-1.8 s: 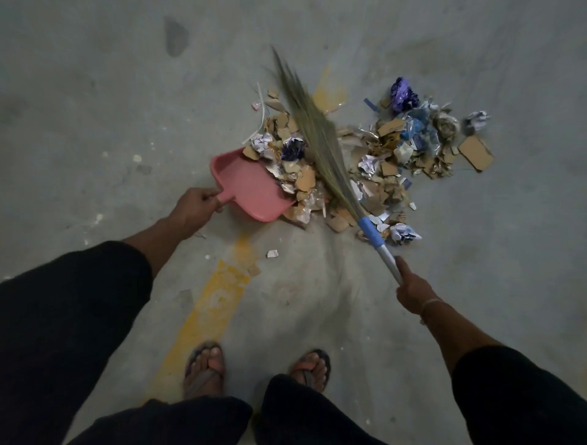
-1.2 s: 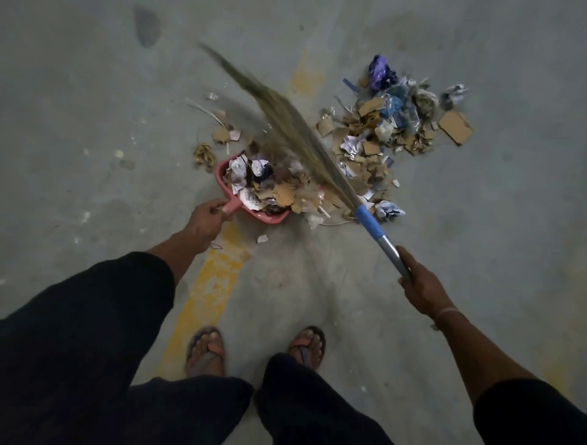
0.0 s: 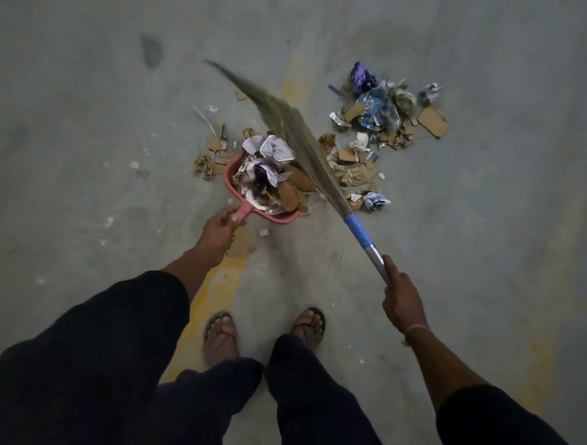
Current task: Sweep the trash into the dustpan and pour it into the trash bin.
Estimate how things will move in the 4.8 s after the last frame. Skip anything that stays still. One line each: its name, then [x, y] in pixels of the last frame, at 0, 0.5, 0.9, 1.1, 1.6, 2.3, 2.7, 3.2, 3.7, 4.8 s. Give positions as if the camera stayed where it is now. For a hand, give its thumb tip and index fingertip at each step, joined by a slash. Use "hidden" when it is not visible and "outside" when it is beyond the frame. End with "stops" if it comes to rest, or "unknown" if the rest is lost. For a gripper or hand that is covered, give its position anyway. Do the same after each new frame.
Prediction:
pink plastic dustpan: [260, 194] [272, 176] [334, 157] [416, 129] outside outside outside outside outside outside
grass broom with blue and silver handle: [344, 211] [386, 212] [496, 222] [584, 230] outside outside outside outside outside outside
bunch of crumpled paper and cardboard scraps: [268, 174] [281, 158] [318, 144] [355, 134] [477, 108] outside outside outside outside outside
left hand: [237, 215]/[236, 208] [242, 205]/[244, 196] [287, 208]/[290, 191] [365, 179]/[357, 164] outside outside outside outside outside outside
right hand: [389, 293]/[387, 258] [444, 330]/[440, 279] [582, 405]/[580, 319] outside outside outside outside outside outside outside

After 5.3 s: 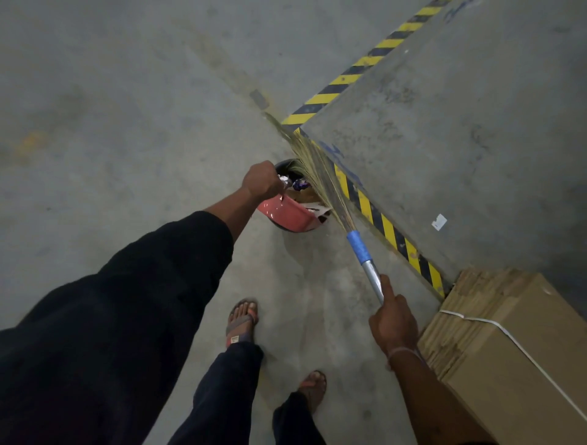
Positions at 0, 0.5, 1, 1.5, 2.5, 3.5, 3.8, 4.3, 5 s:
pink plastic dustpan: [290, 212] [283, 215] [282, 212] [262, 333] outside outside outside outside outside
grass broom with blue and silver handle: [350, 229] [344, 235] [345, 241] [395, 326] outside outside outside outside outside
bunch of crumpled paper and cardboard scraps: [298, 186] [300, 199] [293, 195] [293, 195] [293, 195] hidden hidden hidden hidden
left hand: [284, 191]/[271, 185] [280, 191]/[270, 179] [269, 204]/[261, 212] [234, 364]/[234, 344] outside outside outside outside outside
right hand: [376, 314]/[385, 276] [370, 317]/[378, 279] [376, 328]/[384, 287] [406, 356]/[413, 372] outside outside outside outside outside

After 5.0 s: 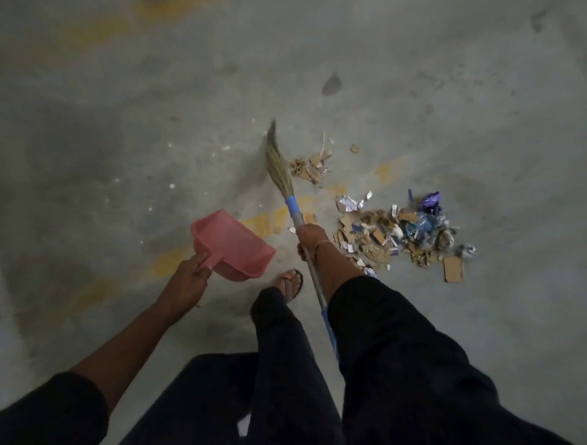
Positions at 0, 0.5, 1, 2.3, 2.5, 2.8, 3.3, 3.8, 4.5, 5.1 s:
pink plastic dustpan: [231, 245] [249, 199] [248, 168] [262, 205] [258, 219] [264, 233] [297, 251] [321, 255] [317, 236] [319, 234]
grass broom with blue and silver handle: [294, 211] [325, 221] [311, 199] [327, 246] [305, 265] [315, 296] [367, 289] [382, 304] [398, 269] [389, 280]
bunch of brown cardboard scraps: [365, 237] [369, 234] [369, 224] [368, 229] [365, 230] [365, 230] [387, 244] [386, 245] [371, 235] [367, 232]
left hand: [209, 266]/[210, 254] [231, 206]/[235, 202] [232, 166]/[234, 163] [254, 203]/[256, 202] [252, 216]/[253, 212] [260, 231]/[262, 224] [294, 249]/[296, 243] [317, 253]/[312, 252] [302, 234]/[303, 231] [301, 232]/[302, 228]
right hand: [302, 231]/[298, 238] [308, 244]/[304, 244] [286, 224]/[278, 224] [314, 286]/[311, 286] [306, 313]/[310, 308] [320, 336]/[321, 336] [363, 336]/[354, 343] [378, 363]/[374, 359] [390, 311]/[403, 298] [379, 324]/[392, 305]

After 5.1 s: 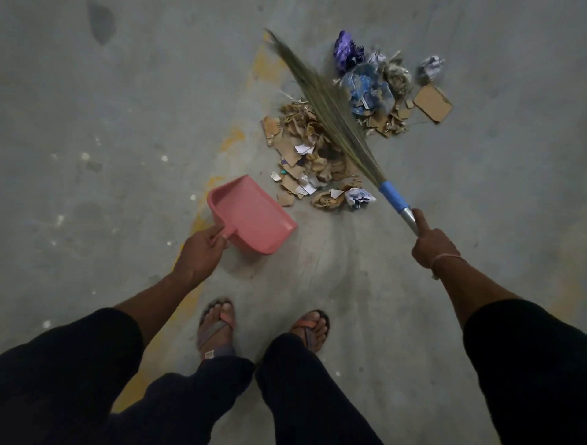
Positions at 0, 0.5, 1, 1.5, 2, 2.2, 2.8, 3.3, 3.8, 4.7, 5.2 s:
pink plastic dustpan: [250, 215] [264, 188] [266, 191] [265, 192] [265, 199] [263, 200] [264, 203] [274, 190] [380, 125] hidden outside
grass broom with blue and silver handle: [382, 184] [362, 225] [375, 192] [365, 216] [370, 230] [387, 217] [348, 242] [383, 265] outside outside outside
bunch of brown cardboard scraps: [310, 154] [292, 162] [294, 160] [288, 163] [278, 174] [277, 173] [269, 177] [280, 163] [345, 87] outside outside
left hand: [225, 235]/[223, 226] [244, 201]/[242, 195] [242, 208]/[240, 200] [243, 211]/[242, 204] [242, 217]/[241, 206] [239, 214]/[238, 205] [242, 221]/[242, 210] [244, 220]/[244, 206] [289, 210]/[289, 169] unknown
right hand: [420, 244]/[414, 208] [406, 289]/[399, 250] [412, 263]/[408, 224] [403, 281]/[398, 244] [412, 301]/[406, 262] [419, 292]/[418, 251] [388, 307]/[381, 270] [437, 373]/[430, 312] outside outside outside

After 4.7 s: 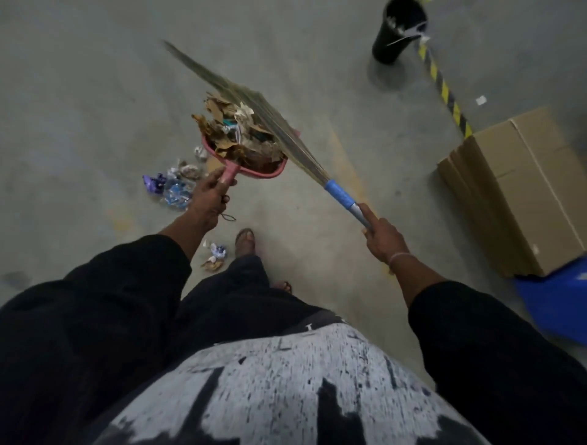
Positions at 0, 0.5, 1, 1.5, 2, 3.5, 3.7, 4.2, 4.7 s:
pink plastic dustpan: [242, 152] [306, 44] outside outside outside outside outside outside outside
grass broom with blue and silver handle: [327, 184] [374, 100] [424, 45] [461, 14] [451, 16] outside outside outside outside
bunch of brown cardboard scraps: [239, 133] [300, 66] [358, 24] [392, 16] [391, 27] [403, 23] [404, 19] [409, 11] [404, 13]
left hand: [229, 178]/[227, 168] [287, 61]/[286, 60] outside outside outside outside outside outside outside
right hand: [364, 230]/[361, 203] [397, 149]/[401, 122] [436, 89]/[446, 64] [472, 54]/[484, 21] [466, 43]/[471, 23] [472, 26]/[478, 8] [473, 21]/[479, 4] outside outside

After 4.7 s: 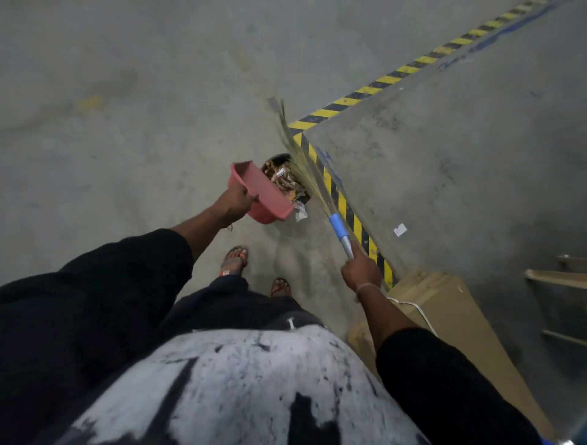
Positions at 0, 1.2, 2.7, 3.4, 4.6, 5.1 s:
pink plastic dustpan: [261, 193] outside outside outside outside outside
grass broom with blue and silver handle: [333, 216] [204, 328] outside outside outside outside
left hand: [258, 194]/[254, 199] outside outside outside outside outside
right hand: [350, 263]/[354, 238] [230, 330]/[237, 343] outside outside outside outside

